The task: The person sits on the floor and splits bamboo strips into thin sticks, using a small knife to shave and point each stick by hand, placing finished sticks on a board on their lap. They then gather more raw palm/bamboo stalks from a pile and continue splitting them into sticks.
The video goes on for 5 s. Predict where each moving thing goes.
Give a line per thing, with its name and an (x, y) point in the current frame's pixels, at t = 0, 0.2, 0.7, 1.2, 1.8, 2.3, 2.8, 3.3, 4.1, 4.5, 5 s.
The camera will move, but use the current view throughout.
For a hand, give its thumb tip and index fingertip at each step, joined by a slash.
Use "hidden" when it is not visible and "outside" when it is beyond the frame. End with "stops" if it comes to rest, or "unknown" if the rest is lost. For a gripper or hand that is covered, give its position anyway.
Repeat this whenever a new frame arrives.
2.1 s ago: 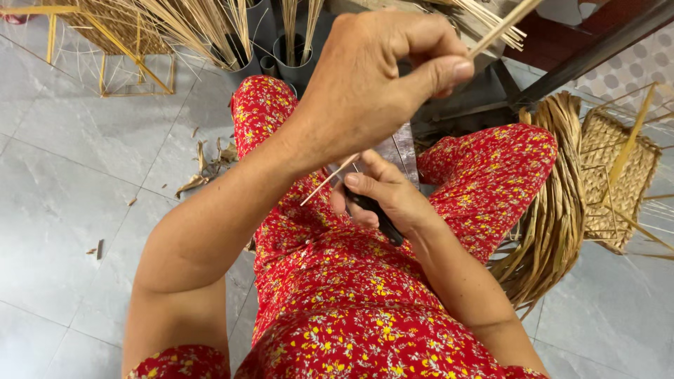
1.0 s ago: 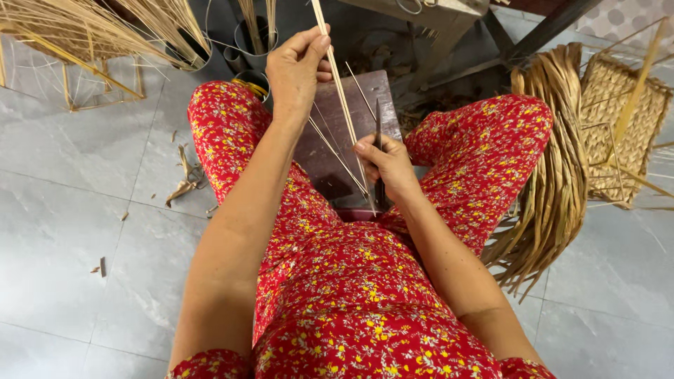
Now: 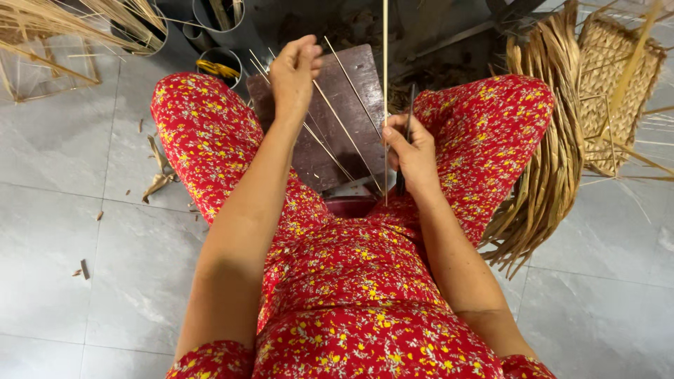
small black-handled knife: (405, 139) (384, 145) (447, 132) (496, 203) (444, 253) (438, 262) (436, 263) (435, 257) (431, 247) (430, 245) (429, 234)
long pale bamboo strip: (385, 89) (347, 63) (431, 81) (356, 133) (315, 184) (304, 195) (300, 196) (298, 191) (297, 191) (302, 193) (311, 188)
left hand: (310, 39)/(312, 28) (324, 32)/(334, 8) (421, 95)/(438, 64) (457, 150)/(481, 127) (401, 216)/(400, 204) (397, 230)/(398, 220) (394, 229)/(393, 221) (393, 224)/(392, 216) (391, 218)/(389, 212) (391, 218)/(390, 212) (395, 206)/(393, 198)
right hand: (385, 129)/(385, 127) (363, 141)/(364, 138) (457, 112)/(426, 83) (514, 195)/(485, 128) (457, 238)/(419, 199) (450, 252)/(417, 219) (446, 252)/(414, 225) (443, 246)/(418, 221) (437, 234)/(418, 212) (436, 232)/(418, 214) (433, 218)/(421, 200)

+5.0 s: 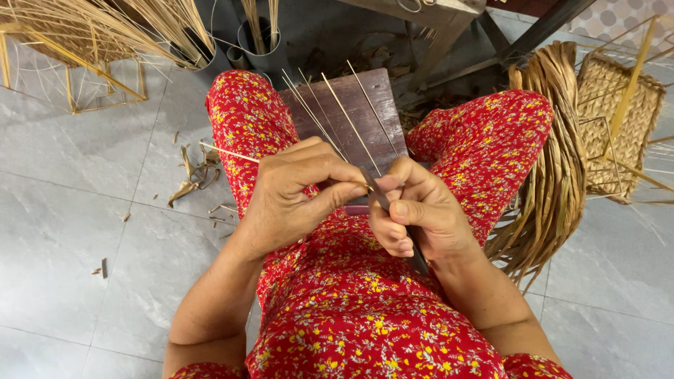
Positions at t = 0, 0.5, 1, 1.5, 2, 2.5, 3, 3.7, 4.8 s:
small black-handled knife: (396, 219) (400, 217) (394, 213) (391, 210) (406, 265) hidden hidden (499, 202) (426, 219)
long pale bamboo strip: (282, 166) (291, 177) (301, 184) (295, 176) (309, 189) (286, 190) (278, 220) (333, 251) (352, 234)
thin curved bamboo sliver: hidden hidden hidden hidden hidden hidden hidden (424, 222) (438, 173)
left hand: (362, 189)/(360, 180) (358, 186)/(361, 179) (362, 191)/(363, 182) (353, 198)/(357, 188) (350, 240)/(366, 247) (287, 346)/(314, 353) (317, 332)/(336, 341) (337, 284)/(338, 249) (292, 194)/(317, 197)
right hand: (400, 203)/(389, 186) (405, 197)/(387, 178) (397, 190)/(389, 180) (395, 196)/(386, 187) (417, 269)/(397, 264) (516, 337)/(487, 335) (502, 325)/(482, 331) (526, 196)/(506, 186) (441, 213)/(403, 194)

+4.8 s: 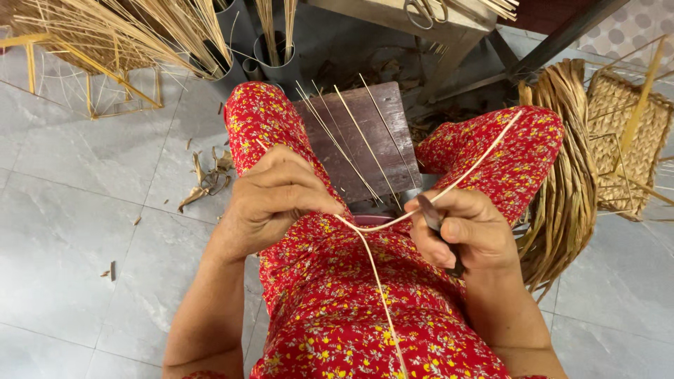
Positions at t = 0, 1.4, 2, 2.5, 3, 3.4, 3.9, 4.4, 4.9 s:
small black-handled knife: (440, 232) (420, 193) (406, 202) (415, 185) (396, 184) (400, 180) (390, 188) (391, 184) hidden
long pale bamboo strip: (366, 244) (370, 257) (385, 253) (380, 259) (384, 267) (379, 269) (381, 274) (381, 274) (328, 91)
thin curved bamboo sliver: hidden hidden (441, 136) (406, 126) (408, 130) (392, 126) (416, 142) (408, 137) (326, 128)
left hand: (307, 204)/(334, 207) (331, 173)/(339, 169) (323, 165)/(329, 159) (336, 160)/(341, 152) (337, 159)/(340, 152) (339, 163)/(346, 155) (347, 170)/(348, 162) (347, 175)/(344, 168) (337, 167)/(336, 166)
right hand: (455, 226)/(417, 206) (430, 179)/(394, 160) (405, 192)/(377, 172) (415, 172)/(387, 141) (392, 172)/(372, 151) (396, 164)/(376, 143) (384, 172)/(365, 154) (377, 170)/(363, 161) (383, 176)/(387, 177)

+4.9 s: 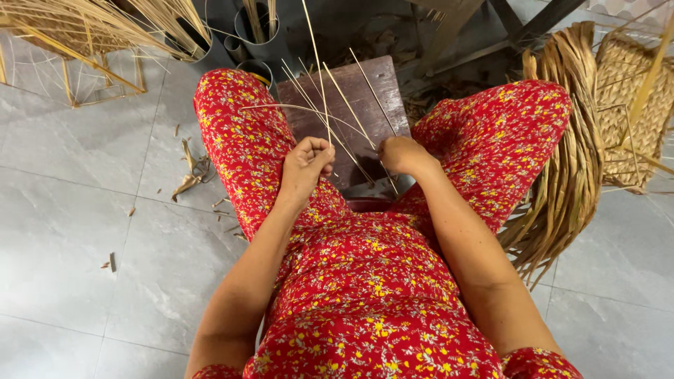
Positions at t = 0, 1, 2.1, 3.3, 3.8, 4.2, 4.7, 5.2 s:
small black-handled knife: hidden hidden (442, 143) (434, 201) (432, 200) (428, 205) stops
long pale bamboo strip: (318, 68) (365, 76) (386, 176) (405, 148) (407, 149) (405, 154) (403, 148) (402, 146)
thin curved bamboo sliver: (316, 112) (332, 107) stops
left hand: (331, 150)/(330, 149) (351, 162)/(350, 163) (427, 124)/(434, 109) (404, 156)/(414, 129) (401, 154)/(415, 127) (399, 155)/(410, 132) (406, 152)/(406, 137) (398, 149)/(396, 128)
right hand: (380, 156)/(384, 157) (362, 129)/(364, 120) (411, 152)/(405, 132) (445, 175)/(428, 132) (444, 172)/(428, 131) (439, 179)/(424, 137) (436, 174)/(422, 134) (431, 166)/(415, 130)

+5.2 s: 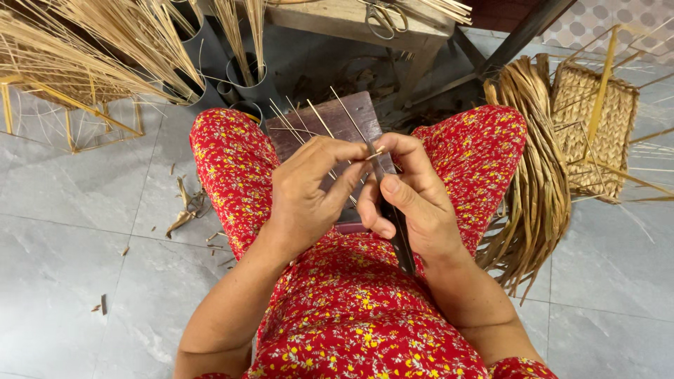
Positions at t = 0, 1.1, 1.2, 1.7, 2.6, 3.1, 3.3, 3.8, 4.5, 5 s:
small black-handled knife: (392, 208) (373, 206) (373, 205) (365, 215) (362, 160) (384, 187) (376, 195) (374, 206) (374, 211) (424, 182)
long pale bamboo strip: (366, 160) (344, 115) (345, 112) (306, 114) (351, 170) (337, 122) (321, 127) (321, 163) (271, 136) (298, 126)
thin pale bamboo stick: hidden (325, 100) (322, 104) (278, 124) (298, 150) (301, 158) stops
left hand: (365, 164)/(359, 145) (343, 144)/(337, 108) (344, 139)/(345, 123) (274, 65)/(277, 73) (309, 145)/(304, 147) (312, 120)/(305, 113) (310, 107)/(312, 99) (279, 96)/(283, 87) (201, 74)/(221, 79) (196, 94)/(183, 81)
right hand: (393, 176)/(378, 146) (352, 163)/(342, 150) (353, 161)/(343, 148) (343, 185)/(337, 176) (361, 160)/(365, 160) (355, 160)/(356, 162) (352, 178)/(351, 175) (351, 202)/(347, 200) (354, 218)/(351, 216) (409, 178)/(408, 172)

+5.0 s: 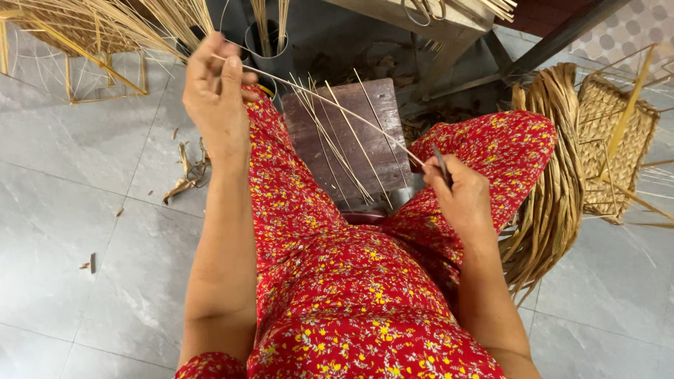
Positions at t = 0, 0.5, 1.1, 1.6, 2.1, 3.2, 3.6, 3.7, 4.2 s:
small black-handled knife: (445, 177) (452, 171) (478, 223) (449, 224) (446, 224) (439, 221) (446, 215) (440, 214) (434, 208)
long pale bamboo strip: (326, 101) (324, 110) (456, 160) (442, 164) (439, 163) (434, 169) (427, 162) (426, 160) (417, 156)
left hand: (226, 51)/(212, 33) (408, 162)/(429, 136) (442, 165)/(468, 149) (430, 170)/(446, 148) (424, 173)/(445, 151) (426, 171)/(431, 156) (419, 170)/(430, 152) (420, 168)/(427, 152) (410, 166)/(420, 142)
right hand: (430, 171)/(430, 165) (430, 155)/(432, 152) (502, 214)/(505, 155) (471, 203)/(459, 157) (465, 200)/(455, 160) (453, 192)/(443, 156) (458, 184)/(447, 156) (453, 181)/(438, 156) (439, 173)/(424, 151)

